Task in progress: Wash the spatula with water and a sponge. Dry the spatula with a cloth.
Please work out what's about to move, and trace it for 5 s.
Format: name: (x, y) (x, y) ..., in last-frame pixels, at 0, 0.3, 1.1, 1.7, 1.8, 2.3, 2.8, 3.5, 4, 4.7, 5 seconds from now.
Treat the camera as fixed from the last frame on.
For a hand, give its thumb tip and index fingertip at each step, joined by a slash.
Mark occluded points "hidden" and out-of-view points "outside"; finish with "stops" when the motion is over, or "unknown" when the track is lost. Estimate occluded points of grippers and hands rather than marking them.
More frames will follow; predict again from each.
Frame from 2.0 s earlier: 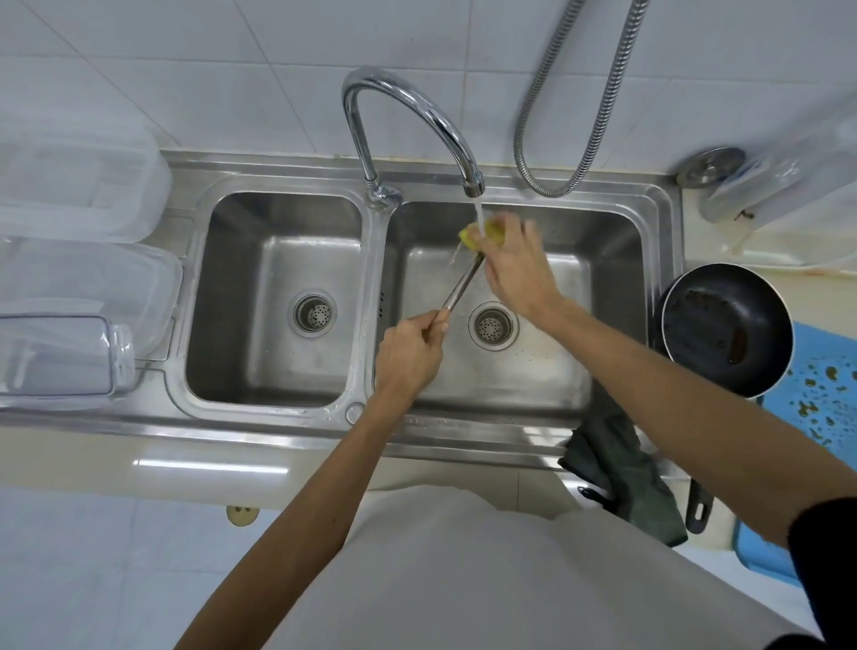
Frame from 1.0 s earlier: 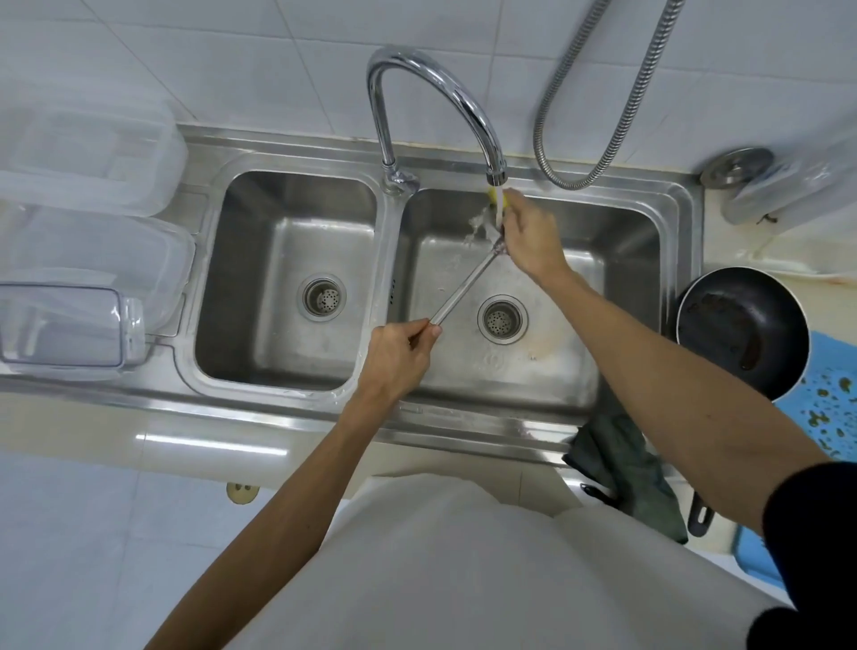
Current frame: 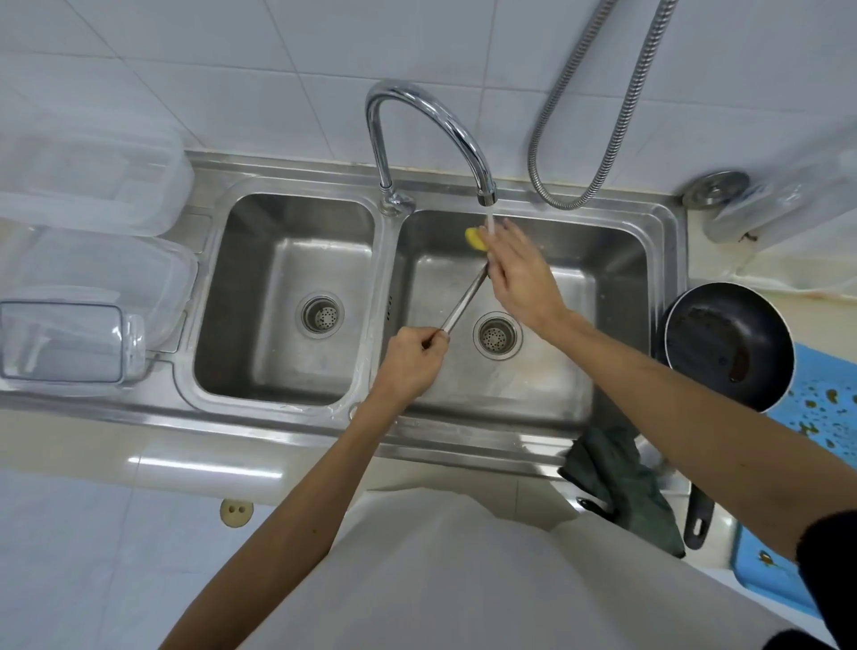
metal spatula with wooden handle: (454, 316) (443, 325) (456, 334) (486, 324) (483, 321) (479, 296) (485, 294) (491, 303) (486, 311) (492, 328) (495, 334)
yellow sponge: (477, 237) (487, 224) (596, 226) (672, 228) (672, 237) (680, 255) stops
left hand: (439, 334)/(440, 356) (425, 344)/(421, 368) (438, 356)/(428, 383) (467, 348)/(470, 365) (463, 344)/(468, 361) (473, 312)/(486, 324) (490, 300)/(496, 309) (503, 317)/(506, 325) (402, 210)/(402, 225) (404, 174)/(408, 192) (442, 225)/(440, 246)
right hand: (496, 253)/(486, 228) (490, 235)/(481, 239) (497, 246)/(505, 248) (664, 238)/(691, 222) (667, 242)/(690, 228) (577, 247)/(581, 241) (493, 256)/(485, 247) (489, 269)/(479, 268) (489, 288)/(481, 283) (496, 307)/(499, 309) (507, 308)/(514, 308)

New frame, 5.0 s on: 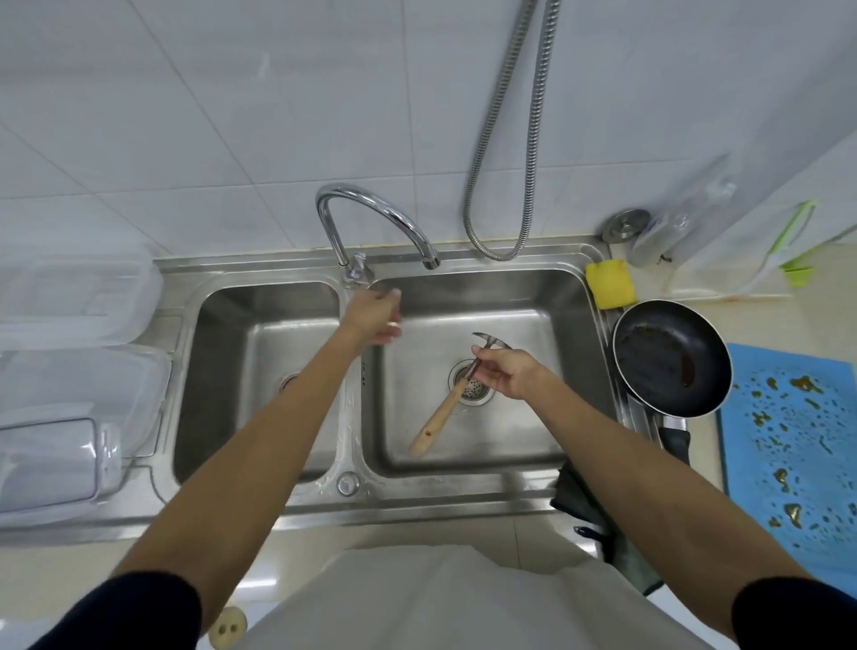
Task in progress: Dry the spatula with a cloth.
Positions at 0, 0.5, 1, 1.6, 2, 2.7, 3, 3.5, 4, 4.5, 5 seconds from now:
metal spatula with wooden handle: (465, 381) (511, 426) (546, 471) (539, 471) (501, 438) (467, 472) (474, 488) (469, 482) (474, 476) (460, 509) (462, 496)
dark green cloth: (599, 527) (599, 527) (597, 509) (562, 510) (521, 463) (552, 405) (499, 368) (508, 364) (494, 370) (467, 435) (470, 439)
left hand: (398, 291)/(400, 309) (508, 440)/(508, 448) (547, 491)/(558, 502) (587, 487)/(556, 494) (534, 464)/(515, 461) (465, 484)/(475, 485) (465, 495)/(480, 507) (462, 491)/(476, 499) (462, 479)/(482, 495) (458, 494)/(476, 502) (468, 497)/(481, 503)
right hand: (471, 354)/(477, 353) (532, 405)/(538, 397) (605, 525)/(624, 497) (606, 543)/(585, 502) (572, 535)/(550, 481) (572, 436)/(575, 379) (530, 431)/(506, 380) (543, 441)/(527, 385) (515, 458)/(493, 401) (500, 491)/(464, 449) (502, 476)/(468, 440)

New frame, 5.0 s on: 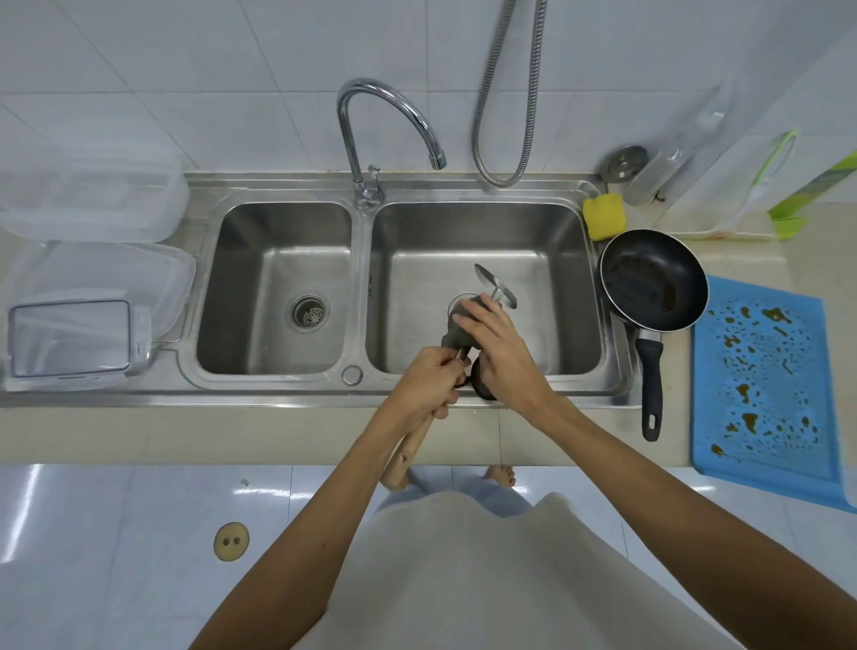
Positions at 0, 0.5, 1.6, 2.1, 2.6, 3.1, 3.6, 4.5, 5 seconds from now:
metal spatula with wooden handle: (453, 362) (440, 367) (468, 380) (447, 369) (421, 352) (408, 351) (422, 358) (414, 343) (423, 347)
dark green cloth: (463, 331) (536, 314) (538, 290) (492, 295) (447, 328) (537, 276) (484, 269) (435, 335) (459, 301)
left hand: (457, 361)/(469, 370) (430, 374)/(442, 381) (455, 390)/(471, 400) (439, 371)/(452, 383) (427, 359)/(428, 354) (397, 354)/(410, 371) (412, 359)/(424, 378) (412, 339)/(410, 367) (413, 356)/(415, 377)
right hand: (489, 350)/(461, 320) (565, 324)/(535, 279) (522, 296)/(542, 264) (468, 308)/(478, 275) (437, 340)/(441, 307) (532, 269)/(556, 243) (471, 285)/(481, 241) (428, 326)/(436, 304) (445, 293)/(459, 277)

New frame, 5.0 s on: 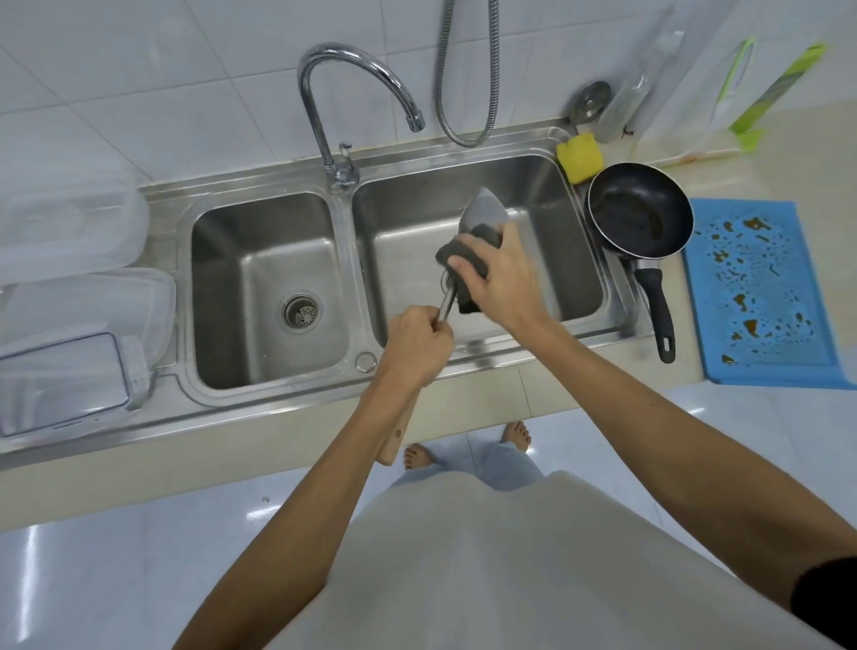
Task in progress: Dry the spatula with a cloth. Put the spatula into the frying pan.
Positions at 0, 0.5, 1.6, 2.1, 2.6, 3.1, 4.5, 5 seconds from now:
metal spatula with wooden handle: (443, 312) (450, 327) (456, 296) (451, 267) (450, 305) (462, 329) outside outside
dark green cloth: (469, 260) (491, 240) (499, 246) (484, 270) (466, 277) (531, 320) (724, 357) hidden
left hand: (435, 324)/(442, 343) (445, 334)/(456, 345) (454, 303)/(461, 319) (452, 280)/(463, 291) (446, 303)/(451, 323) (459, 341)/(469, 350) outside outside
right hand: (455, 254)/(463, 237) (487, 240)/(494, 211) (490, 239)/(502, 225) (479, 257)/(483, 234) (453, 286)/(453, 264) (519, 322)/(528, 301) outside outside

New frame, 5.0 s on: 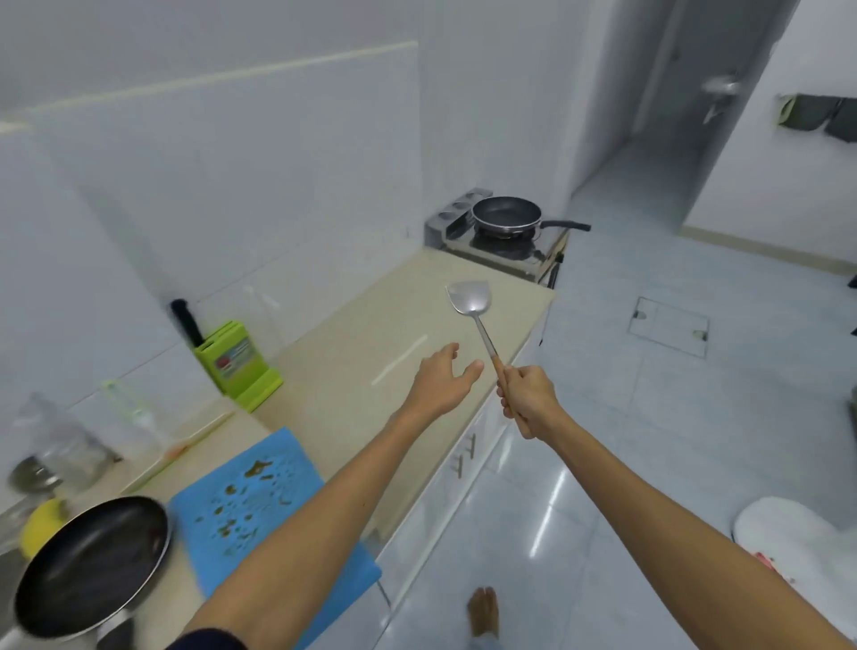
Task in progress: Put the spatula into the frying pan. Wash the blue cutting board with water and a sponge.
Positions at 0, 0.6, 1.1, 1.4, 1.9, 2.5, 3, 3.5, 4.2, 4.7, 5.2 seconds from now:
metal spatula with wooden handle: (491, 351) (573, 265) (597, 220) (585, 216) (553, 211) (536, 220) (532, 222) (527, 216) (527, 216) hidden hidden
left hand: (480, 361)/(454, 347) (549, 274)/(521, 259) (592, 228)/(562, 222) (585, 218)/(558, 215) (568, 212)/(543, 215) (579, 214)/(556, 219) (578, 222)/(557, 222) (560, 204)/(537, 211) (512, 252)/(486, 258) (503, 317)/(466, 345) (390, 413)/(342, 462)
right hand: (509, 364)/(500, 386) (586, 273)/(591, 282) (617, 219)/(625, 226) (602, 210)/(607, 218) (572, 206)/(578, 210) (556, 210)/(563, 213) (553, 211)/(556, 216) (543, 196)/(533, 201) (495, 244)/(475, 246) (458, 307)/(435, 308) (345, 378)/(333, 377)

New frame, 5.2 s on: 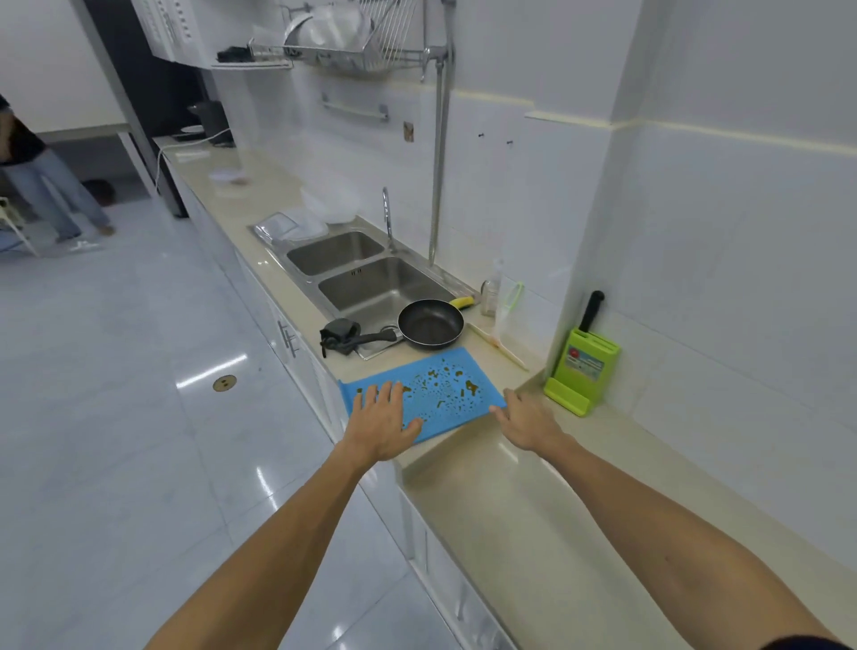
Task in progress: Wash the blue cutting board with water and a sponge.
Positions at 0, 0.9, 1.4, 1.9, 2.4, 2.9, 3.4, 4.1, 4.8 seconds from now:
blue cutting board: (428, 395) (425, 413) (425, 418) (422, 405) (378, 345) (347, 306) (348, 293) (370, 297) (380, 292)
left hand: (421, 416)/(397, 385) (357, 402)/(340, 381) (349, 404)/(350, 405) (332, 381)/(339, 382) (290, 302)/(302, 302) (268, 260)/(278, 263) (285, 245)/(291, 249) (334, 243)/(341, 243) (351, 244)/(359, 245)
right hand: (494, 406)/(509, 406) (484, 392)/(502, 394) (496, 380)/(504, 390) (491, 370)/(489, 381) (435, 328)/(429, 338) (387, 295)/(383, 306) (380, 278)/(377, 289) (385, 293)/(385, 303) (390, 293)/(388, 296)

